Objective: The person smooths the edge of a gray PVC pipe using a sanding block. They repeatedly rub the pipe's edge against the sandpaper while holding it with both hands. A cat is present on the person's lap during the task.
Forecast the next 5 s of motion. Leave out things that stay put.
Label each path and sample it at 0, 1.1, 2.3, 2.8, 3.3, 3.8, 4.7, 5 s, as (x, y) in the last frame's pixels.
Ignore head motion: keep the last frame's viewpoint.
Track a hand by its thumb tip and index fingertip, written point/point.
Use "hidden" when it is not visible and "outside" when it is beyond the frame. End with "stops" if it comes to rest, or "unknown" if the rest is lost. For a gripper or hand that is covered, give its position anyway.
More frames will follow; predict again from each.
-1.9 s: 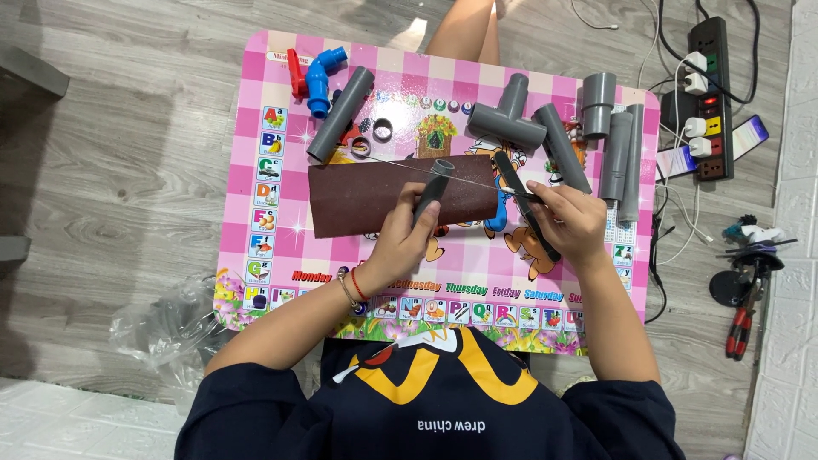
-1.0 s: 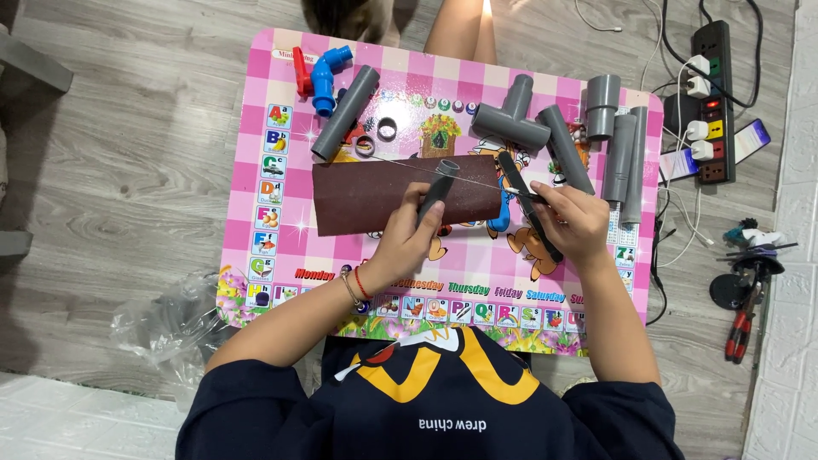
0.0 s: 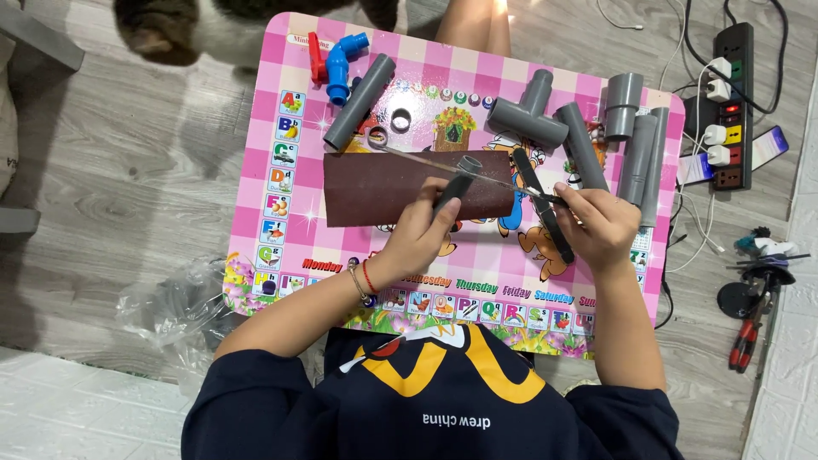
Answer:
thin gray PVC pipe: (454, 189) (455, 190) (425, 162) (291, 203) (294, 183) (329, 216) (336, 220) (337, 216)
black-handled saw blade: (501, 183) (502, 183) (532, 179) (564, 268) (541, 220) (498, 233) (504, 242) (507, 246)
pink cartoon lap table: (458, 188) (458, 188) (458, 188) (455, 183) (453, 168) (462, 171) stops
left hand: (455, 202)/(460, 193) (454, 198)/(461, 196) (430, 177)/(426, 162) (320, 248)/(281, 198) (324, 227)/(282, 176) (352, 241)/(320, 217) (363, 249)/(348, 224) (364, 243)/(349, 221)
right hand: (560, 197)/(557, 184) (554, 197)/(551, 185) (582, 238)/(581, 218) (579, 309)/(583, 294) (568, 287)/(571, 271) (543, 279)/(542, 262) stops

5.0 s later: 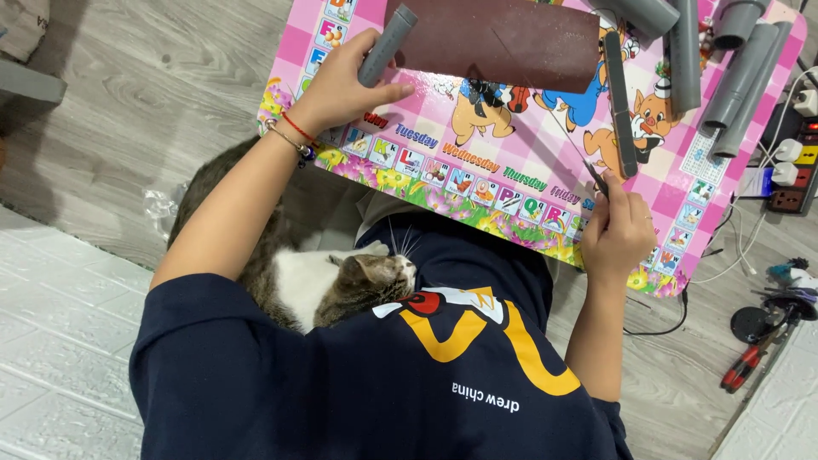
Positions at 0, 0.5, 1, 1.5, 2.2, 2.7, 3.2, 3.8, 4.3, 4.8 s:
thin gray PVC pipe: (385, 49) (384, 45) (388, 40) (465, 85) (464, 85) (460, 90) (468, 84) (468, 82) (487, 63) (513, 32)
black-handled saw blade: (573, 144) (574, 145) (578, 149) (531, 90) (517, 86) (511, 87) (526, 75) (518, 82) (537, 73) (571, 36)
left hand: (409, 94)/(396, 63) (405, 87)/(394, 60) (411, 75)/(393, 60) (473, 107)/(468, 102) (473, 104)/(463, 95) (468, 108)/(461, 97) (464, 94)/(465, 97) (465, 92)/(469, 91) (491, 76)/(492, 72) (517, 50)/(512, 37)
right hand: (607, 196)/(608, 172) (604, 197)/(610, 174) (609, 200)/(613, 177) (595, 136)/(591, 110) (576, 143)/(573, 119) (576, 142)/(572, 120) (591, 140)/(587, 115) (583, 139)/(580, 116) (596, 133)/(594, 109) (627, 94)/(633, 65)

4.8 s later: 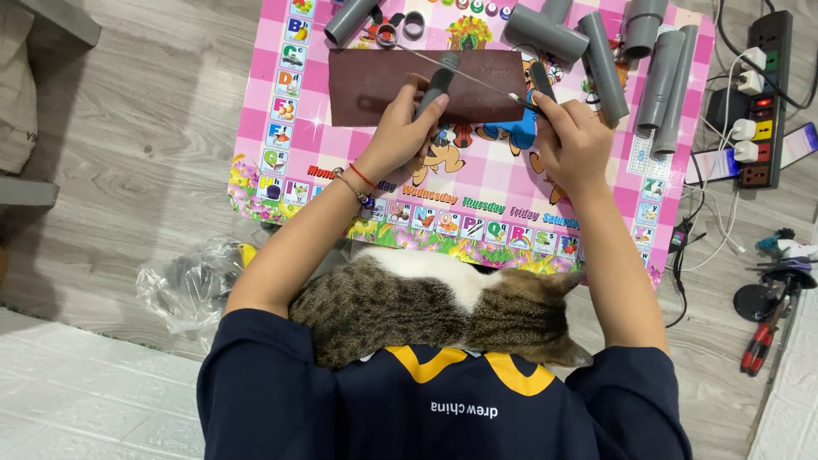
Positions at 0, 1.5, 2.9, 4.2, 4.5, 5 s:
thin gray PVC pipe: (436, 88) (437, 89) (434, 106) (445, 88) (442, 91) (451, 92)
black-handled saw blade: (483, 83) (473, 77) (480, 78) (479, 84) (472, 88) (490, 102)
left hand: (441, 101)/(437, 92) (439, 101)/(438, 97) (428, 86)/(447, 105) (440, 103)/(448, 99) (440, 110)/(442, 98) (443, 119)/(448, 111)
right hand: (541, 118)/(537, 95) (541, 122)/(537, 94) (554, 121)/(548, 96) (546, 112)/(540, 95) (547, 111)/(540, 99) (558, 115)/(552, 97)

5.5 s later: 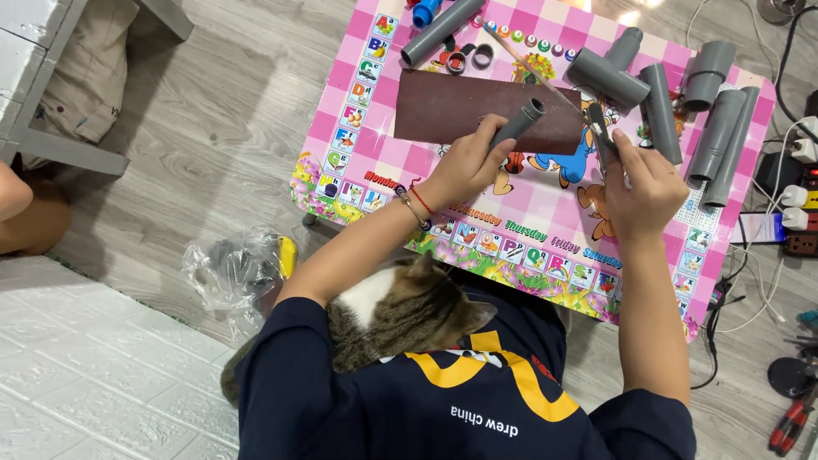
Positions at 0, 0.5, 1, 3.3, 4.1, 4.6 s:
thin gray PVC pipe: (513, 128) (513, 171) (498, 159) (577, 176) (580, 176) (585, 171)
black-handled saw blade: (560, 96) (552, 102) (568, 100) (642, 135) (662, 115) (662, 120)
left hand: (508, 142)/(507, 130) (510, 188)/(511, 165) (493, 178)/(505, 169) (344, 263)/(351, 263) (406, 304)/(388, 264) (399, 300)/(388, 259)
right hand: (615, 150)/(617, 131) (609, 157)/(611, 131) (618, 159)/(617, 133) (604, 171)/(611, 157) (606, 167)/(613, 158) (613, 165)/(619, 155)

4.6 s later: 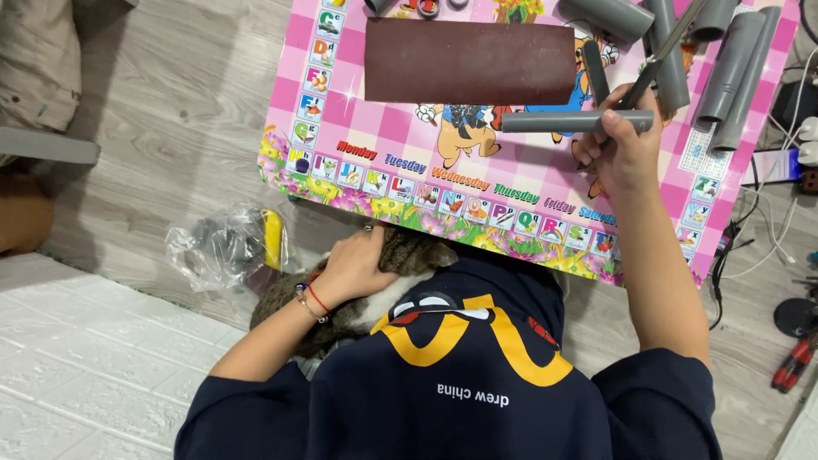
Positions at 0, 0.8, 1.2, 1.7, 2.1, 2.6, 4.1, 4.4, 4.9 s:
thin gray PVC pipe: (576, 121) (607, 110) (593, 97) (543, 27) (442, 6) (284, 60) (283, 79) (290, 75) (273, 115)
black-handled saw blade: (662, 54) (707, 46) (686, 48) (611, 43) (635, 41) (631, 100) (802, 131) (760, 103) outside
pink cartoon lap table: (514, 72) (514, 72) (514, 72) (514, 72) (514, 72) (514, 72) (501, 93) (495, 98) (498, 90)
left hand: (390, 274)/(377, 232) (456, 225)/(460, 194) (548, 119)/(555, 89) (530, 62)/(517, 64) (417, 46)/(414, 28) (293, 92)/(274, 87) (296, 110)/(292, 116) (298, 103)/(282, 109) (277, 140)/(276, 144)
right hand: (607, 112)/(615, 100) (644, 107)/(651, 90) (653, 100)/(641, 80) (633, 92)/(640, 62) (677, 117)/(684, 83) (677, 159)/(677, 134) (749, 206)/(762, 187) (757, 197)/(770, 170) (754, 208)/(768, 188)

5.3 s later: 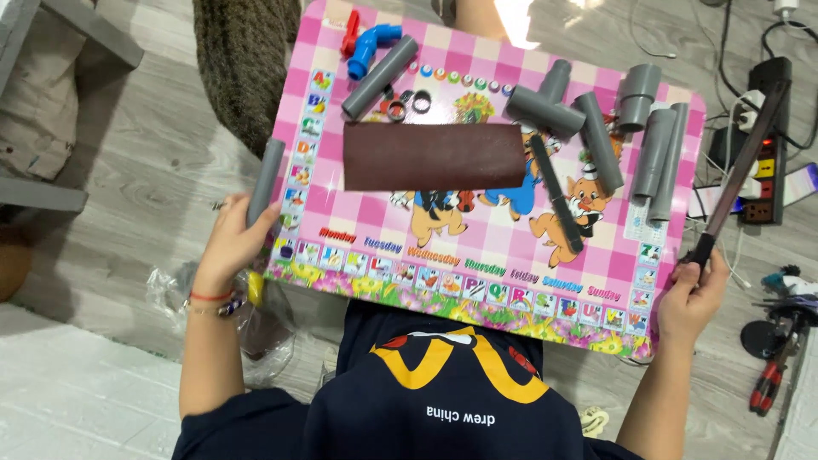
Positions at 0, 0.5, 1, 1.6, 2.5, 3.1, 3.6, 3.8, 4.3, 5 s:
thin gray PVC pipe: (263, 187) (295, 170) (484, 147) (466, 136) (468, 139) (442, 102) (458, 122) (469, 133) (459, 123) (451, 117)
black-handled saw blade: (739, 179) (687, 183) (571, 97) (513, 119) (517, 121) (575, 106) (516, 125) (514, 121) (520, 120) (531, 114)
left hand: (274, 209)/(268, 212) (311, 197)/(292, 193) (481, 177)/(470, 179) (462, 155)/(456, 164) (461, 160)/(455, 164) (438, 131)/(436, 134) (454, 148)/(449, 147) (461, 156)/(460, 152) (450, 148)/(455, 142) (445, 143)/(452, 140)
right hand: (692, 264)/(705, 247) (686, 243)/(698, 221) (627, 180)/(622, 139) (567, 165)/(560, 144) (565, 163)/(559, 143) (607, 157)/(608, 129) (581, 161)/(579, 141) (581, 160)/(578, 140) (581, 159)/(580, 140) (594, 153)/(594, 135)

